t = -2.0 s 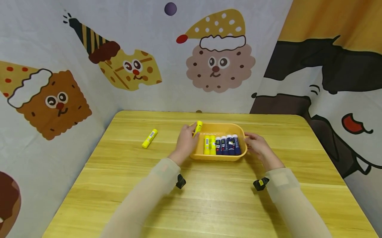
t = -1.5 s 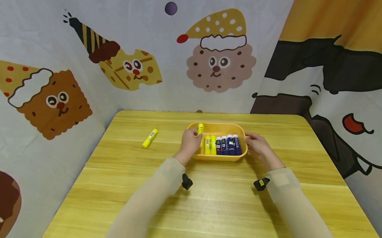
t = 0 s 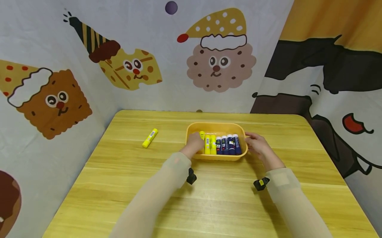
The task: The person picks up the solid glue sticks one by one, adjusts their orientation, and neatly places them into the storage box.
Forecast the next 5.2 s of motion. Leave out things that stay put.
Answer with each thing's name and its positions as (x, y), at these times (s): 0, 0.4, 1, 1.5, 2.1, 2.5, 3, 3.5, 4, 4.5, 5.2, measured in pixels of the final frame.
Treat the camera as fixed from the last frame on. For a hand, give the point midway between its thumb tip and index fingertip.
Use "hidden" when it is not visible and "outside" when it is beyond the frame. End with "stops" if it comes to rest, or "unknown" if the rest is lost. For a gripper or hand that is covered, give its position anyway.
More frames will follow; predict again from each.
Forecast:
yellow glue stick: (202, 139) (202, 141) (202, 141) hidden hidden hidden (193, 144) stops
left hand: (201, 140) (201, 142) (201, 139) (203, 146) (203, 136) (205, 125) (192, 119) (179, 119) (168, 123) (159, 126) (153, 129)

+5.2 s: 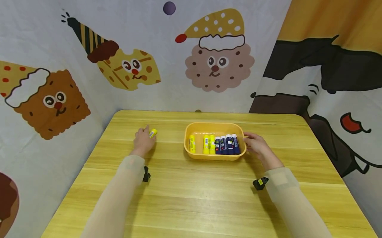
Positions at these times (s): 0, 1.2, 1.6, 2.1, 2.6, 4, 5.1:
yellow glue stick: (150, 137) (151, 137) (152, 134) (154, 132) (158, 130) (171, 130) (186, 129)
left hand: (152, 130) (153, 133) (152, 131) (155, 129) (159, 128) (170, 125) (187, 124)

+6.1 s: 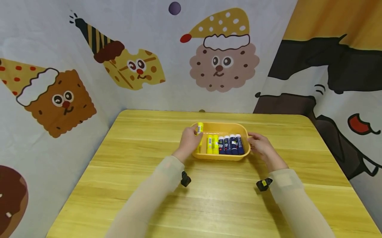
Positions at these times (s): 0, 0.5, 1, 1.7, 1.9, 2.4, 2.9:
yellow glue stick: (200, 132) (201, 133) (205, 134) (206, 137) (207, 137) (205, 139) hidden
left hand: (201, 128) (203, 131) (206, 132) (206, 136) (206, 137) stops

